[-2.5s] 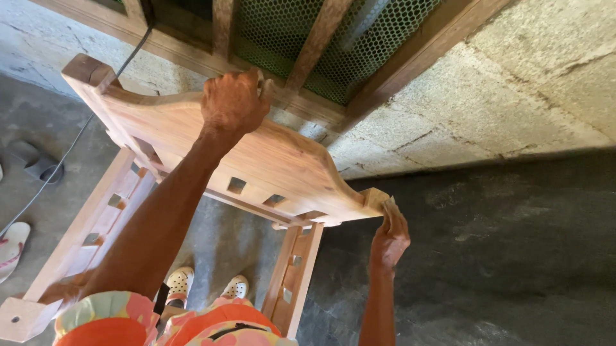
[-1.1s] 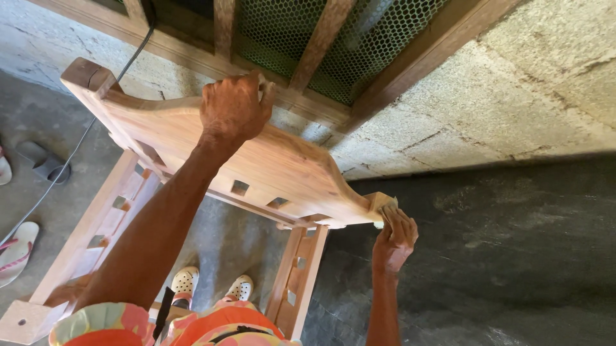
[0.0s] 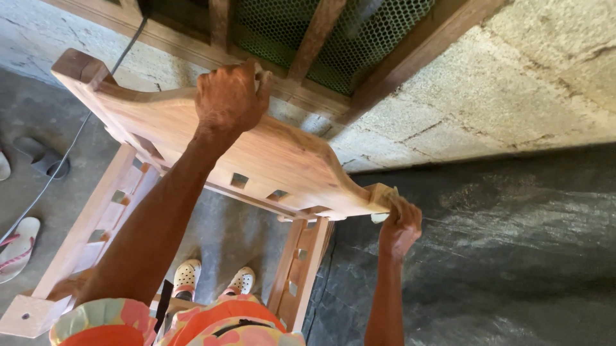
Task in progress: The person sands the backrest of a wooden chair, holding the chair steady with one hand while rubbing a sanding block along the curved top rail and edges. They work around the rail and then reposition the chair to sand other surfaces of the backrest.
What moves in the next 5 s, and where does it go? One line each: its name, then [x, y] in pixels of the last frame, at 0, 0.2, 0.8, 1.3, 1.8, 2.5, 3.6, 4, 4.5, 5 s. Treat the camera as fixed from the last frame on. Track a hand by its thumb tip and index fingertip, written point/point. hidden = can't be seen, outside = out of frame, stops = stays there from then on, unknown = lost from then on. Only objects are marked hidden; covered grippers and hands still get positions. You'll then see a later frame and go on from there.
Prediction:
folded piece of sandpaper: [393, 199] [394, 197] [395, 203] [397, 200] [397, 198] [395, 212] [391, 211] [391, 212] [397, 201] [387, 194]

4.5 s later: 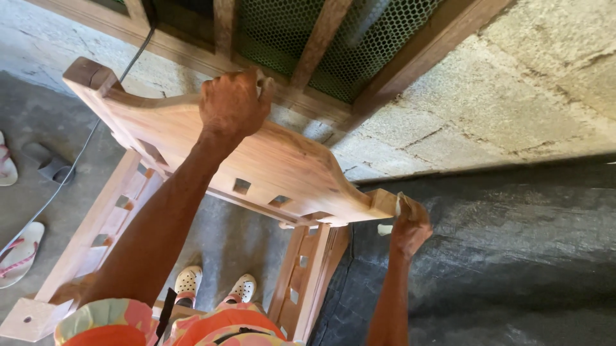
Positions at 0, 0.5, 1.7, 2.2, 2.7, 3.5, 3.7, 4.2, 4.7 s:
folded piece of sandpaper: [399, 204] [389, 197] [405, 204] [396, 194] [397, 193] [395, 207] [400, 198] [393, 193] [389, 193]
right hand: [404, 199]/[404, 195] [400, 202]/[396, 195] [413, 202]/[414, 198] [399, 193]/[399, 190] [402, 193]/[401, 188] [396, 207]/[397, 204] [403, 193]/[402, 191] [397, 195]/[396, 192] [391, 192]/[391, 190]

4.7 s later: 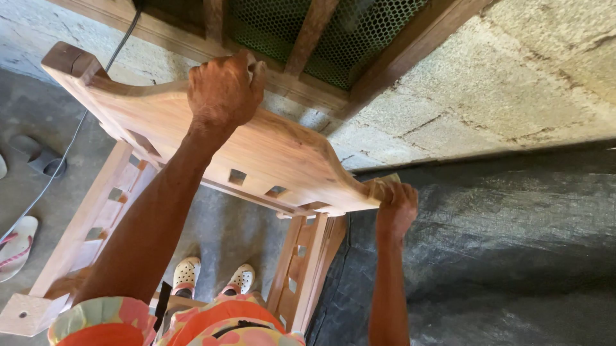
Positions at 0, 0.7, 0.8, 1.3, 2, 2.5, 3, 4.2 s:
right hand: [388, 185]/[387, 183] [382, 189]/[382, 186] [379, 198]/[379, 194] [376, 193]/[376, 188] [379, 193]/[379, 188] [381, 195]/[381, 191] [384, 194]/[383, 190] [393, 186]/[393, 182]

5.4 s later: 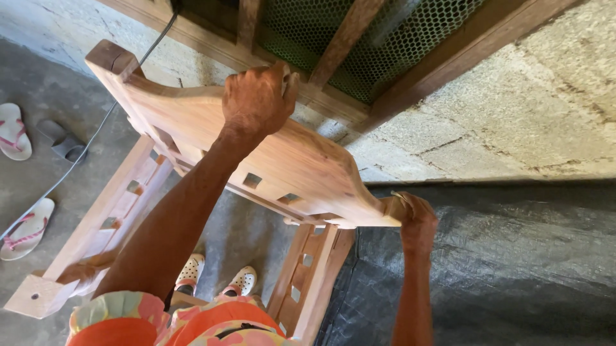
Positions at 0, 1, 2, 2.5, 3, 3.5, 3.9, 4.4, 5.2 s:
folded piece of sandpaper: [400, 203] [380, 195] [356, 194] [354, 194] [351, 189] [344, 169] [341, 161] [311, 117] [255, 69]
left hand: [293, 79]/[281, 84] [282, 76]/[270, 80] [280, 77]/[267, 78] [278, 77]/[267, 77] [279, 78]/[265, 80] [274, 75]/[263, 80] [260, 70]/[246, 77] [239, 159]/[232, 122] [124, 282]/[89, 269]
right hand: [406, 199]/[402, 192] [379, 205]/[374, 194] [355, 204]/[361, 188] [352, 213]/[357, 190] [346, 203]/[359, 180] [342, 174]/[350, 155] [335, 165]/[342, 148] [314, 131]/[306, 100] [265, 87]/[244, 49]

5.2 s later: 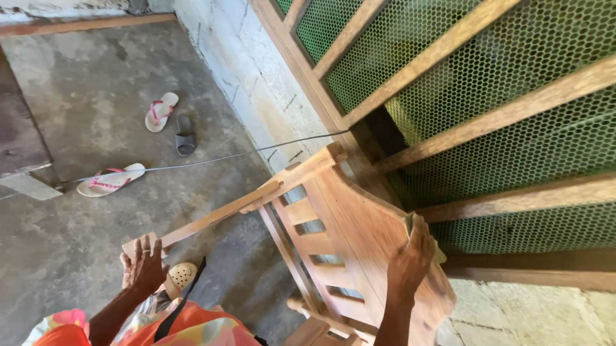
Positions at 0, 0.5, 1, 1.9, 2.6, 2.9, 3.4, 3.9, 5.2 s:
folded piece of sandpaper: [414, 229] [438, 267] [395, 221] [366, 204] [359, 192] [387, 218] [359, 197] [380, 212] [377, 209]
left hand: [169, 267]/[158, 238] [170, 270]/[163, 235] [168, 269]/[163, 234] [168, 260]/[166, 235] [172, 258]/[170, 233] [177, 264]/[169, 230] [168, 262]/[168, 232] [169, 262]/[168, 235] [172, 261]/[170, 237]
right hand: [409, 241]/[418, 216] [429, 280]/[440, 255] [382, 222]/[386, 207] [355, 209]/[358, 192] [352, 199]/[357, 181] [381, 222]/[378, 207] [352, 207]/[355, 186] [372, 212]/[369, 201] [367, 216]/[365, 196]

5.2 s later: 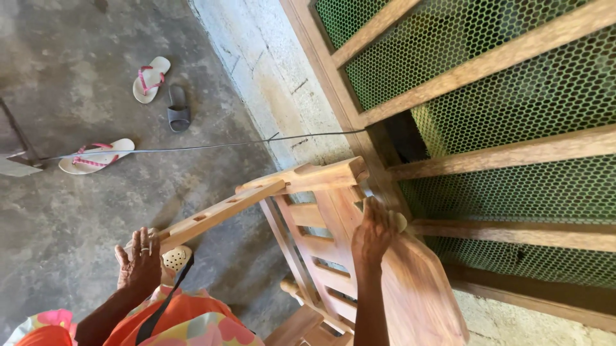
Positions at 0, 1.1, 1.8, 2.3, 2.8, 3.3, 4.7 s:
folded piece of sandpaper: [381, 211] [339, 220] [347, 153] [347, 161] [347, 163] [346, 167] [354, 153]
left hand: [156, 258]/[152, 233] [333, 231]/[339, 223] [332, 160]/[360, 146] [339, 183]/[353, 169] [336, 182]/[357, 169] [338, 185]/[356, 173] [360, 170]/[359, 166]
right hand: [370, 218]/[368, 198] [350, 226]/[353, 214] [420, 273]/[432, 268] [413, 273]/[432, 264] stops

